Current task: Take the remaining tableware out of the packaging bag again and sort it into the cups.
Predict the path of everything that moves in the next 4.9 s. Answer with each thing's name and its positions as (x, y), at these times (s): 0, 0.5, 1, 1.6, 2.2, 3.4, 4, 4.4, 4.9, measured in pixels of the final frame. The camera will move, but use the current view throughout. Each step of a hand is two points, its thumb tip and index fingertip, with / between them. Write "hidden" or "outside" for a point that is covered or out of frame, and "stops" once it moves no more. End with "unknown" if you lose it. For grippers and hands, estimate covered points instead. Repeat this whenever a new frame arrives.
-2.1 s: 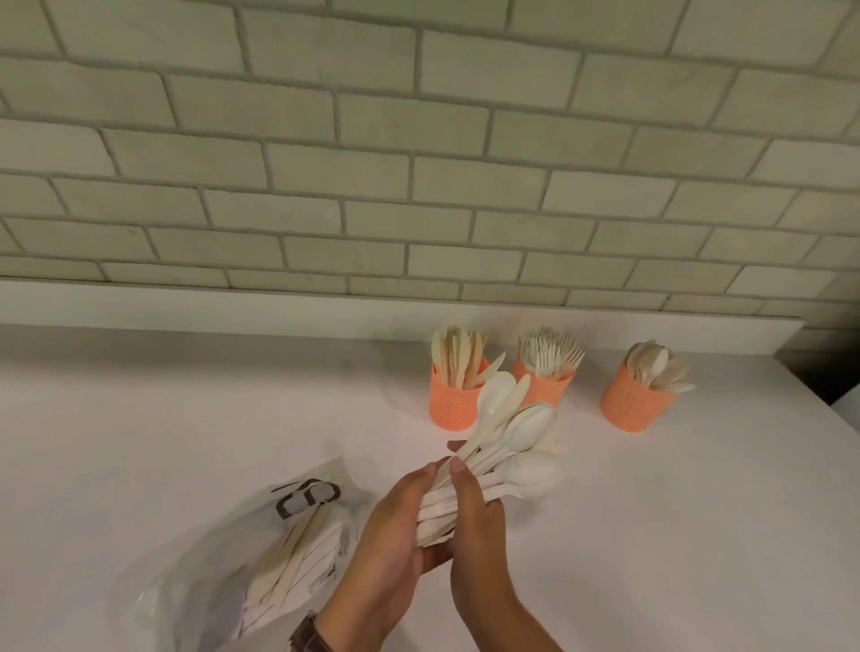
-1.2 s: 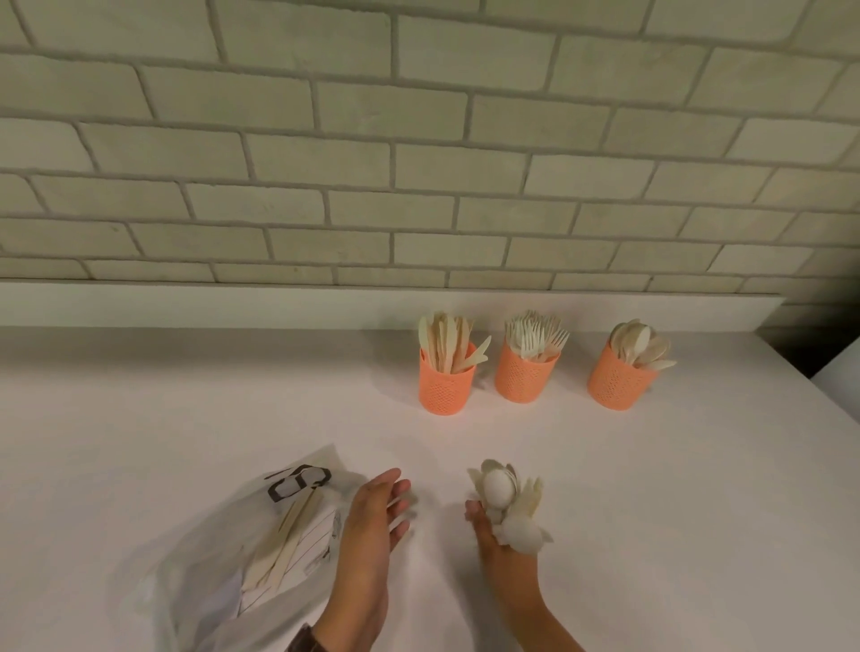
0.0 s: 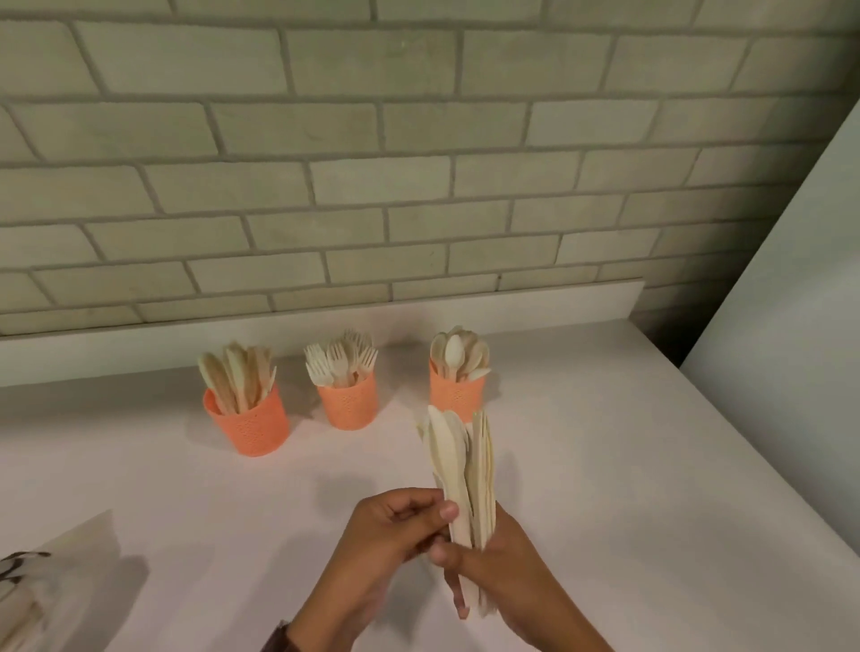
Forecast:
bunch of disposable spoons and knives: (466, 497) (601, 443) (591, 430) (495, 431) (444, 438) (437, 426) (438, 432) (456, 432) (486, 422)
white plastic spoon: (450, 477) (476, 398) (450, 358) hidden hidden hidden hidden hidden hidden
pair of disposable knives: hidden hidden hidden (459, 412) (368, 429) hidden hidden hidden hidden
pair of white plastic spoons: hidden hidden hidden hidden hidden (414, 413) (381, 436) (373, 413) (358, 348)
left hand: (458, 512)/(459, 516) (485, 409)/(486, 407) (463, 369)/(451, 367) (479, 445)/(488, 441) (392, 449)/(405, 449) (397, 436)/(389, 442) (392, 450)/(405, 439) (385, 427)/(397, 420) (373, 361)/(374, 368)
right hand: (417, 559)/(418, 514) (564, 460)/(567, 462) (551, 454)/(573, 452) (457, 484)/(465, 453) (395, 460)/(398, 473) (394, 475)/(402, 453) (408, 448)/(390, 462) (433, 447)/(421, 447) (464, 435)/(453, 430)

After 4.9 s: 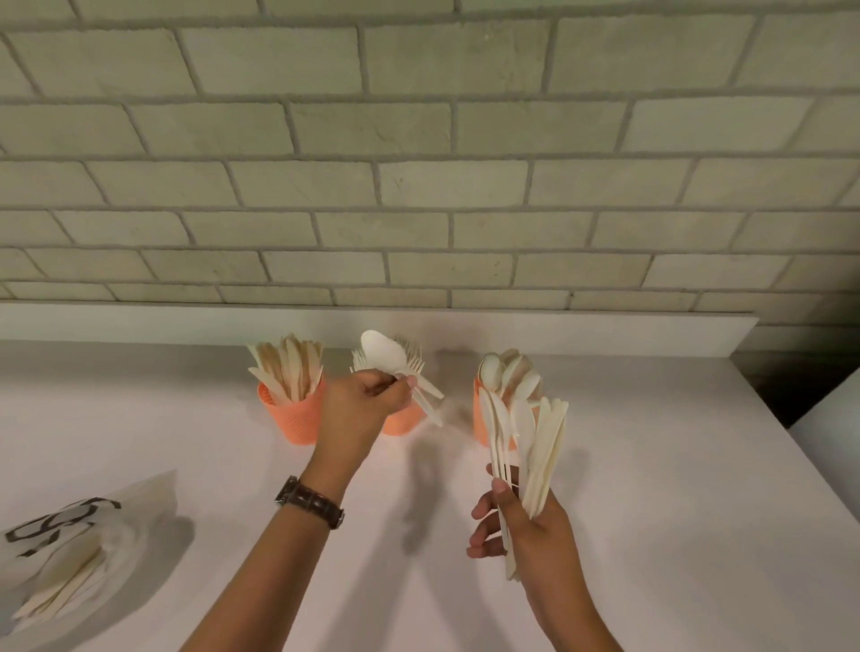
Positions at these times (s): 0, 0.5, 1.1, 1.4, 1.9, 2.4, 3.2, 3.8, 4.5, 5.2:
bunch of disposable spoons and knives: (521, 470) (603, 482) (593, 476) (558, 484) (620, 497) (597, 486) (572, 489) (598, 492) (532, 503) (422, 535)
pair of white plastic spoons: (396, 366) (471, 335) hidden hidden hidden hidden hidden hidden hidden hidden
small stack of white spoons: hidden hidden (562, 441) (512, 450) (447, 348) (485, 382) hidden hidden hidden hidden
white plastic spoon: hidden hidden (592, 444) (544, 453) (595, 465) (569, 462) (526, 457) (481, 362) hidden hidden
left hand: (410, 381)/(410, 390) (485, 353)/(479, 369) (506, 419)/(492, 399) (524, 472)/(536, 481) (464, 354)/(462, 369) (489, 402)/(486, 411) (525, 483)/(528, 483) (480, 375)/(478, 368) (460, 426)/(467, 415) (285, 585)/(307, 565)
right hand: (494, 481)/(483, 472) (571, 486)/(558, 473) (554, 476)/(541, 473) (516, 490)/(494, 507) (575, 493)/(550, 497) (559, 508)/(539, 485) (537, 501)/(497, 493) (542, 516)/(559, 525) (536, 525)/(528, 542) (413, 559)/(405, 529)

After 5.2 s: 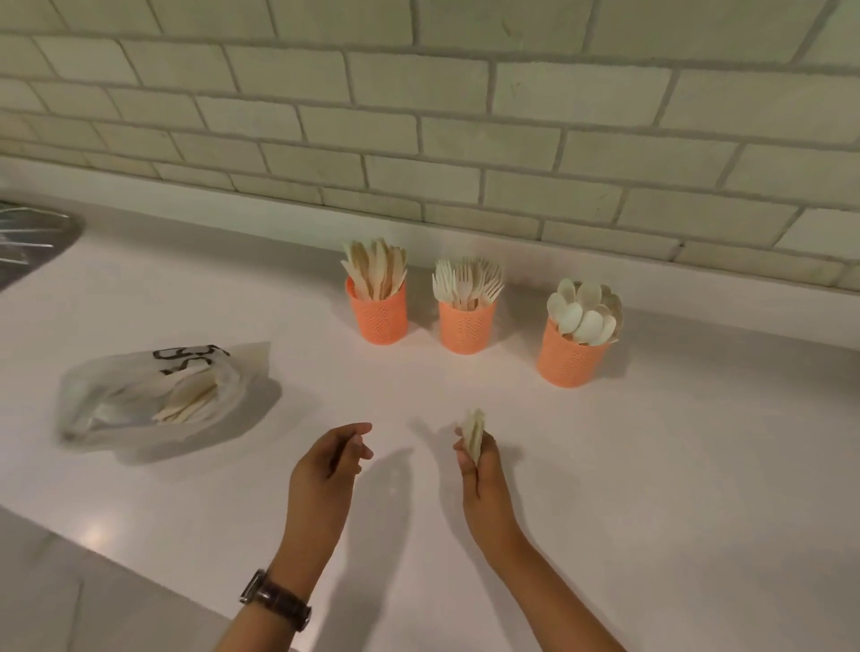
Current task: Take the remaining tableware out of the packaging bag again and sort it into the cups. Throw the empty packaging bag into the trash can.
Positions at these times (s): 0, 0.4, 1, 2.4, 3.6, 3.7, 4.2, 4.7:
translucent plastic packaging bag: (159, 397) (159, 397) (159, 397) (175, 365) (181, 386) (179, 386) (153, 383) (163, 351)
bunch of disposable spoons and knives: (473, 438) (497, 428) (381, 243) hidden hidden hidden hidden hidden
bunch of mixed disposable cutlery: (188, 398) (188, 398) (188, 398) (188, 398) (171, 393) (149, 388) (114, 362) (95, 308)
left hand: (352, 439)/(372, 428) (337, 401)/(356, 396) (202, 312)/(216, 304) (82, 386)/(79, 317) (80, 404)/(84, 333) (66, 407)/(79, 335) (46, 400)/(65, 337) (65, 367)/(59, 337)
right hand: (461, 455)/(458, 431) (467, 442)/(456, 443) (356, 258)/(358, 265) (174, 380)/(151, 300) (193, 391)/(181, 380) (186, 381)/(168, 381) (132, 368)/(112, 378) (92, 317)/(98, 287)

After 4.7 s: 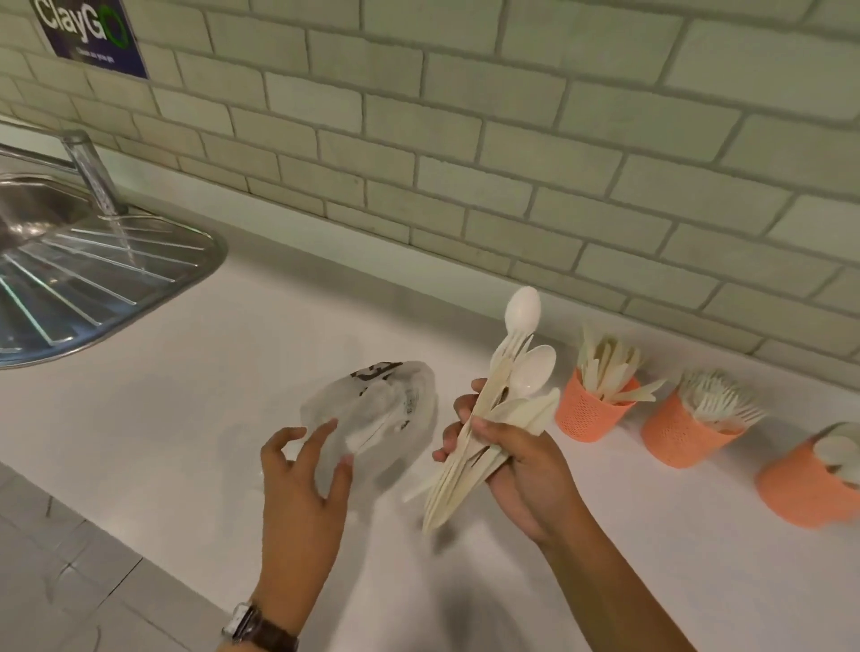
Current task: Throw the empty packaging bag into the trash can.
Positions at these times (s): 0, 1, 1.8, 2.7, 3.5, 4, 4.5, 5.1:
bunch of mixed disposable cutlery: (490, 423) (666, 507) outside outside outside (831, 558) (854, 553) (845, 556)
cream disposable knife: hidden hidden hidden hidden outside (713, 443) (602, 367) hidden
few cream disposable knives: hidden hidden hidden hidden hidden (809, 525) (833, 520) (819, 537)
left hand: (350, 454)/(344, 417) (681, 565)/(677, 534) outside outside outside (714, 450)/(734, 445) (626, 402)/(619, 406) (859, 574)/outside
right hand: (467, 426)/(463, 388) (622, 542)/(621, 524) outside outside outside (806, 567)/(780, 583) (826, 565)/(801, 579) (794, 587)/(788, 565)

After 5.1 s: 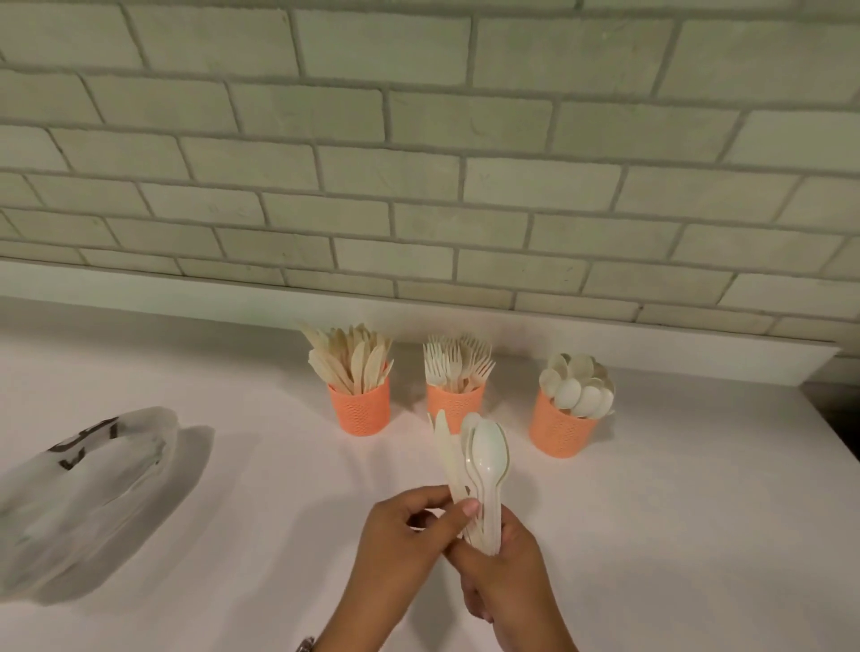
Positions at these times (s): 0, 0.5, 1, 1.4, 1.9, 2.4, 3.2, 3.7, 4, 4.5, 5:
bunch of mixed disposable cutlery: (484, 487) (515, 488) (513, 490) (523, 488) (543, 502) (565, 516) (581, 518) (589, 520) (588, 527) (657, 448) (611, 380)
few cream disposable knives: (454, 477) (348, 401) (329, 363) hidden hidden hidden hidden hidden hidden hidden hidden
white plastic fork: hidden hidden (495, 466) (498, 470) (502, 475) (506, 481) (438, 367) hidden hidden hidden hidden
left hand: (474, 503)/(477, 501) (363, 408)/(369, 397) (354, 384)/(349, 375) (400, 451)/(403, 440) unknown
right hand: (434, 533)/(440, 511) (483, 510)/(471, 523) (487, 514)/(482, 526) (519, 498)/(490, 490) unknown

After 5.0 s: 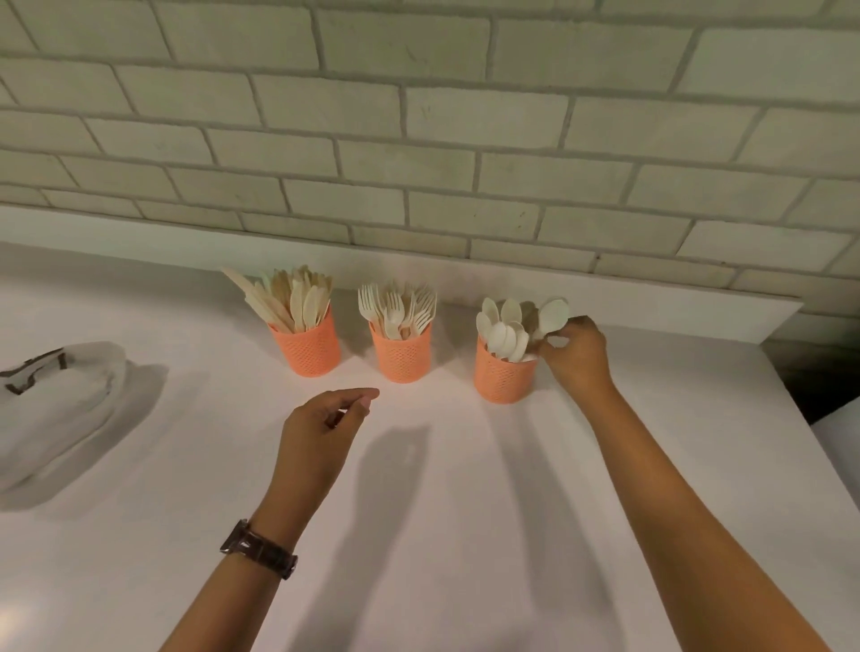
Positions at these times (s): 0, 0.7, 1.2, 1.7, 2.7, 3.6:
translucent plastic packaging bag: (56, 410) (56, 410) (56, 410) (53, 433) outside outside
left hand: (365, 397)/(380, 390) (215, 409)/(226, 400) outside outside outside outside
right hand: (533, 342)/(542, 336) (423, 400)/(410, 390) outside/(61, 403) outside/(31, 394) outside outside

